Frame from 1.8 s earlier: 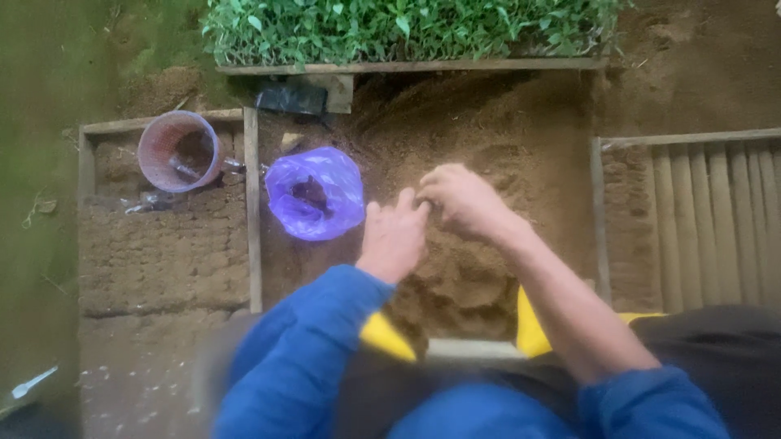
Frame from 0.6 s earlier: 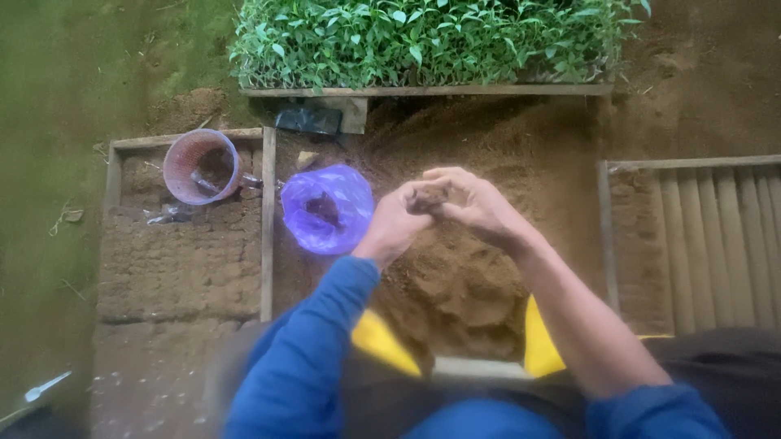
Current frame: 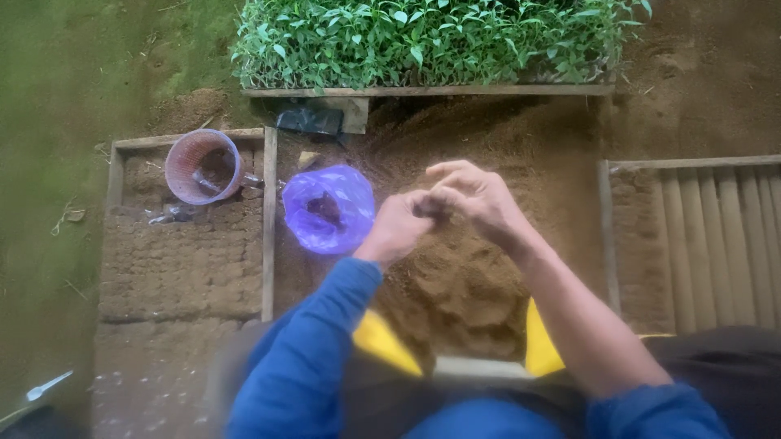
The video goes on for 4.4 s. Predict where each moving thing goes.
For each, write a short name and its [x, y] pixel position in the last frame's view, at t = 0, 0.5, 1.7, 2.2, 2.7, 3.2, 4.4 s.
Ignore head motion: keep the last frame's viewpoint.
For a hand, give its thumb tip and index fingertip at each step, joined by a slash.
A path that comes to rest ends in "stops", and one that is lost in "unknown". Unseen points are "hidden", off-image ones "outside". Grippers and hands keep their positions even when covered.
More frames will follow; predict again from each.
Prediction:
small soil-filled plastic bag: [428, 206] [431, 205] [435, 210] [450, 220] [453, 220] [426, 196] [413, 196]
handful of brown soil: hidden hidden [488, 241] [501, 175] [479, 198] hidden hidden
left hand: [436, 225]/[447, 199] [439, 229]/[445, 197] [446, 229]/[449, 200] [462, 239]/[465, 215] [471, 241]/[472, 221] [461, 207]/[453, 195] [437, 215]/[446, 188]
right hand: [433, 196]/[432, 199] [499, 167]/[466, 161] [486, 216]/[481, 227] [506, 129]/[496, 165] [483, 144]/[473, 186] [458, 179]/[423, 180] [446, 198]/[417, 189]

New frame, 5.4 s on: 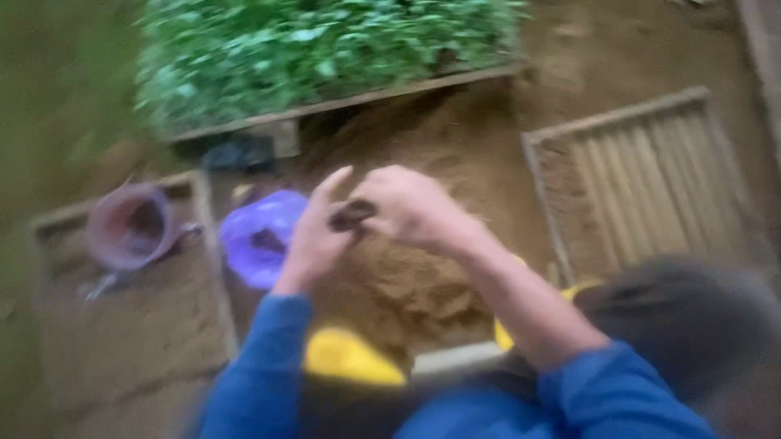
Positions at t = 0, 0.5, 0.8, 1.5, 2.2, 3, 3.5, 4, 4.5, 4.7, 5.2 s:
small soil-filled plastic bag: [351, 216] [434, 70] [654, 112] [642, 279] hidden hidden hidden hidden hidden hidden hidden
left hand: [371, 226]/[348, 165] [358, 224]/[333, 183] [364, 228]/[343, 189] [377, 237]/[361, 204] [387, 234]/[368, 202] [277, 234]/[278, 228] [276, 242]/[284, 243] [262, 243]/[280, 235] [261, 242]/[262, 230] [264, 240]/[270, 226] [262, 242]/[267, 239]
right hand: [363, 223]/[355, 203] [435, 80]/[438, 70] [659, 125]/[670, 116] [635, 285]/[642, 279] [644, 298]/[622, 280] unknown

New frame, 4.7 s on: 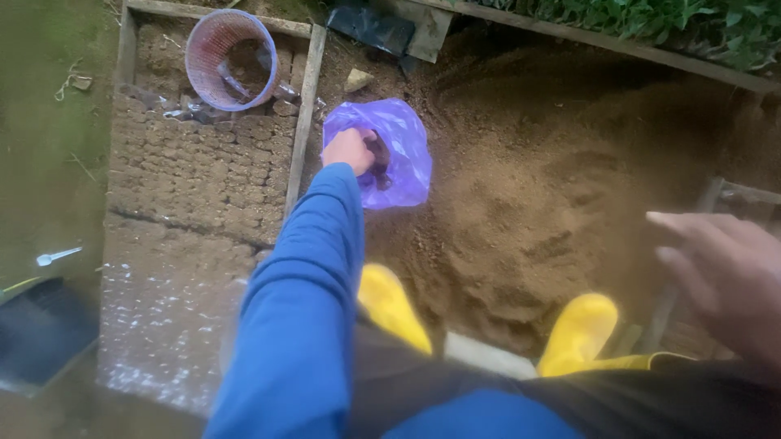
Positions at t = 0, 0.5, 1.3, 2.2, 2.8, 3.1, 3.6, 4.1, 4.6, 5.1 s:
small clear plastic bag: hidden hidden [405, 152] [532, 243] [543, 231] [542, 233] [549, 253] [556, 230] [563, 223] [556, 231]
left hand: [366, 154]/[376, 138] [359, 151]/[365, 149] [385, 146]/[392, 146] [478, 232]/[496, 197] [530, 249]/[532, 247] [534, 253]/[530, 246] [541, 243]/[535, 249] [534, 210]/[527, 222] [550, 244]/[548, 226] [543, 233]/[538, 224]
right hand: [667, 249]/[653, 218] [665, 253]/[653, 219] [640, 270]/[628, 230] [543, 258]/[541, 262] [564, 259]/[548, 220] [551, 248]/[543, 237] [554, 237]/[539, 243] [562, 233]/[561, 242] [574, 227]/[563, 232] [567, 234]/[562, 229]

